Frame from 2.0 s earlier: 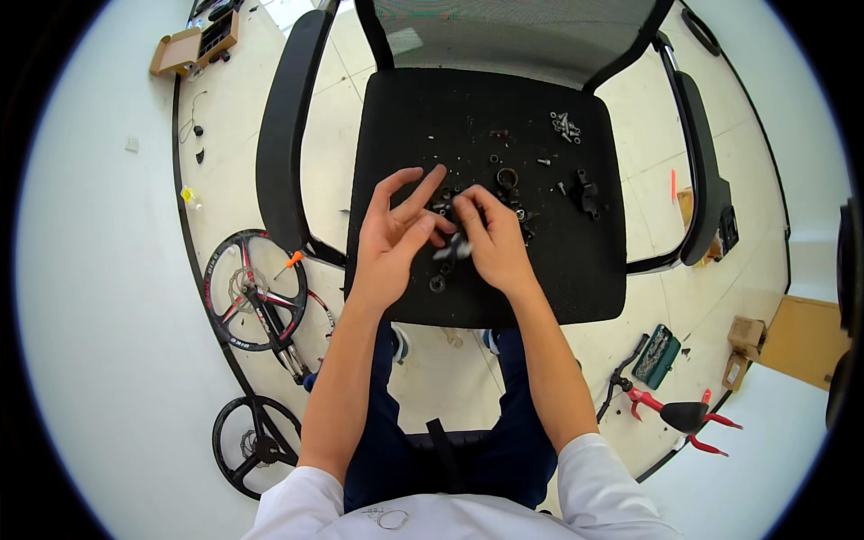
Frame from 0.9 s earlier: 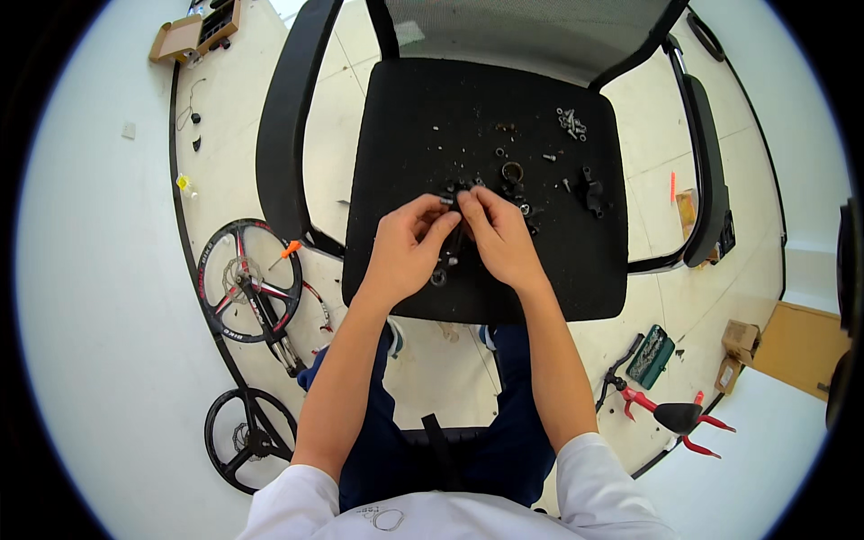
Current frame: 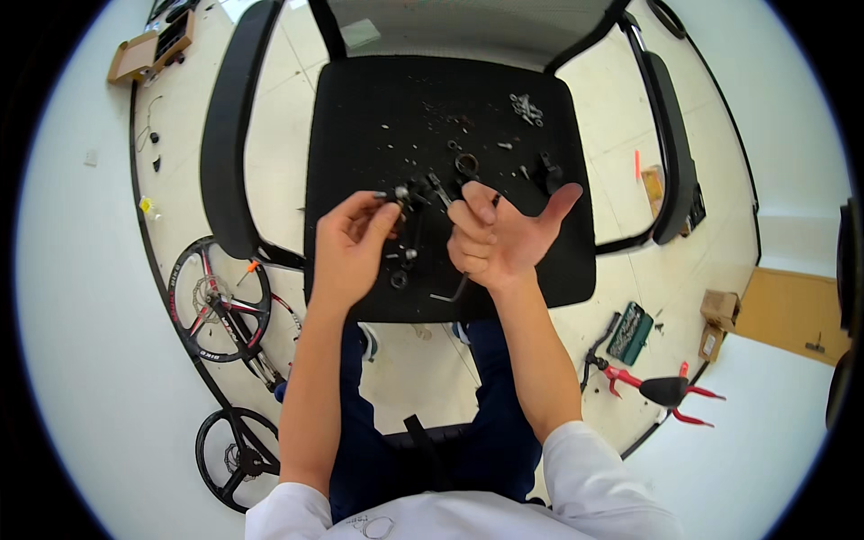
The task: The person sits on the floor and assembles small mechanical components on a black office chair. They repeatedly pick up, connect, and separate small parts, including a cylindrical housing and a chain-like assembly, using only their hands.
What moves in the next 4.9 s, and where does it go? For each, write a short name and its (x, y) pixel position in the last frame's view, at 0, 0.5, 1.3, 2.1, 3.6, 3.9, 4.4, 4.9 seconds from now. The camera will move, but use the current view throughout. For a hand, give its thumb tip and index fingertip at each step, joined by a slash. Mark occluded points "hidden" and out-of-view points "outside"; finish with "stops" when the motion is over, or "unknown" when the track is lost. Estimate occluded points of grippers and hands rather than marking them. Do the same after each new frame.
black hex key: (473, 256) (475, 255) (453, 229) (448, 227) (455, 219) (462, 217) (463, 216) (462, 224)
left hand: (394, 208)/(395, 204) (395, 213)/(397, 209) (405, 221)/(407, 217) (403, 220)/(403, 213) (396, 217)/(387, 179) stops
right hand: (586, 190)/(490, 219) (510, 201)/(467, 220) (429, 191)/(427, 203) (418, 198)/(415, 204) (417, 200)/(411, 196) (416, 208)/(415, 200) (417, 202)/(414, 196) (420, 202)/(420, 190)

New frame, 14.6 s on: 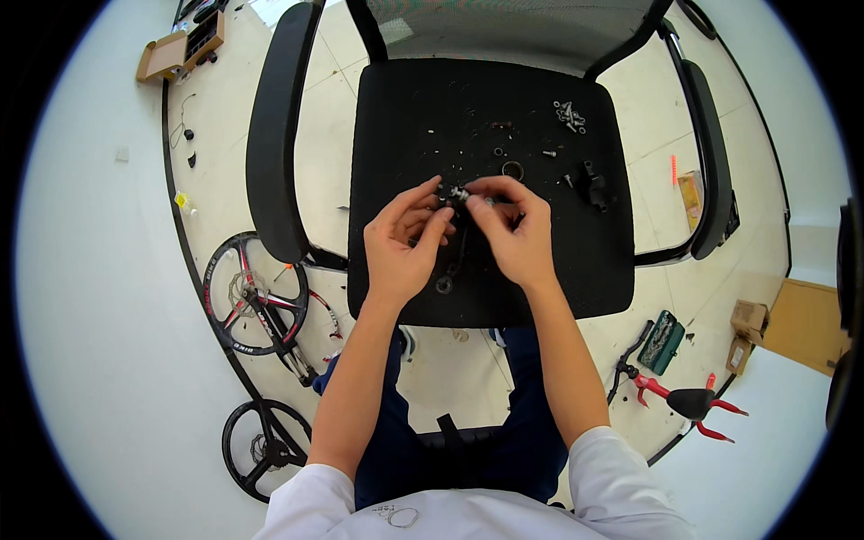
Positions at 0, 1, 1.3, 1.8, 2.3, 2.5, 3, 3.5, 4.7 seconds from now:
right hand: (469, 200)/(471, 192) (464, 206)/(467, 201) (466, 205)/(466, 201) (471, 205)/(461, 206) (473, 207)/(467, 200) (475, 208)/(469, 195) (470, 202)/(469, 198) stops

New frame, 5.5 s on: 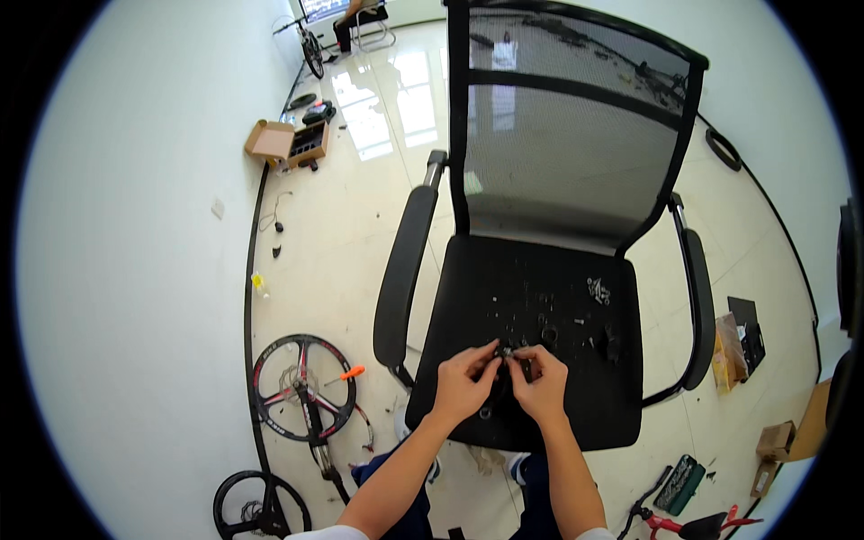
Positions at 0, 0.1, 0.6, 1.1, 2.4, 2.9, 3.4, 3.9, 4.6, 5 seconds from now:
left hand: (496, 360)/(496, 341) (492, 359)/(493, 341) (499, 355)/(500, 339) (498, 369)/(502, 357) (491, 364)/(493, 352) (493, 360)/(496, 350) (490, 363)/(492, 351) (495, 364)/(497, 353) (497, 368)/(496, 359) (494, 373)/(494, 365)
right hand: (513, 359)/(518, 357) (510, 352)/(510, 348) (513, 358)/(518, 358) (508, 368)/(506, 357) (505, 369)/(509, 363) (510, 363)/(500, 361) (509, 363)/(504, 355) (506, 362)/(508, 350) (507, 366)/(511, 365) (511, 369)/(512, 368)

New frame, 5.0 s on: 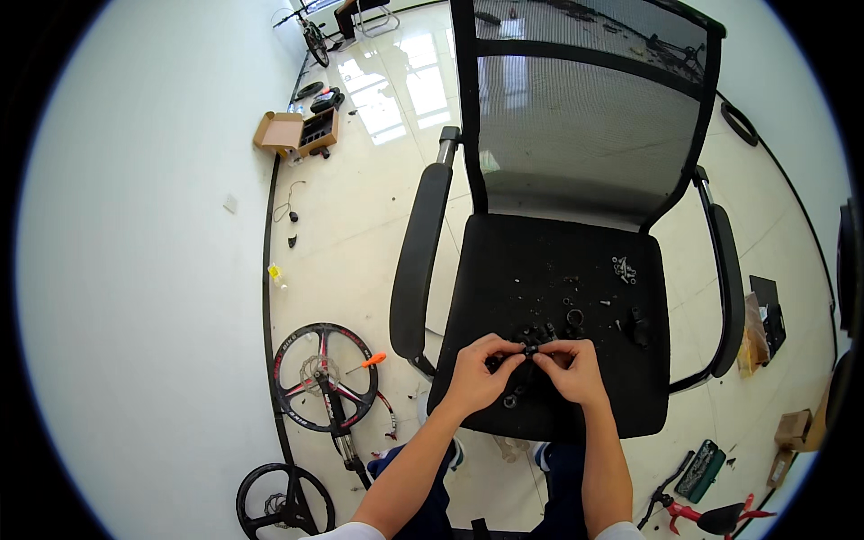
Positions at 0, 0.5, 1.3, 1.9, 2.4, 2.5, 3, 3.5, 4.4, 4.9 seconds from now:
black brake bracket with silver bolts: (524, 352) (529, 346) (512, 353) (531, 362) (502, 366) (501, 366) (505, 355) (544, 361) (513, 368) (515, 387)
left hand: (520, 357)/(520, 348) (524, 347)/(524, 339) (515, 343)/(509, 327) (524, 367)/(530, 365) (512, 354)/(511, 328) (508, 352)/(508, 328) (508, 348)/(498, 346) (552, 359)/(552, 348) (514, 360)/(526, 352) (527, 372)/(523, 373)
right hand: (537, 353)/(539, 351) (539, 346)/(541, 340) (523, 372)/(524, 368) (533, 353)/(535, 347) (499, 385)/(498, 379) (497, 384)/(496, 378) (531, 367)/(533, 362) (539, 356)/(541, 352) (515, 374)/(516, 367) (541, 357)/(542, 348)

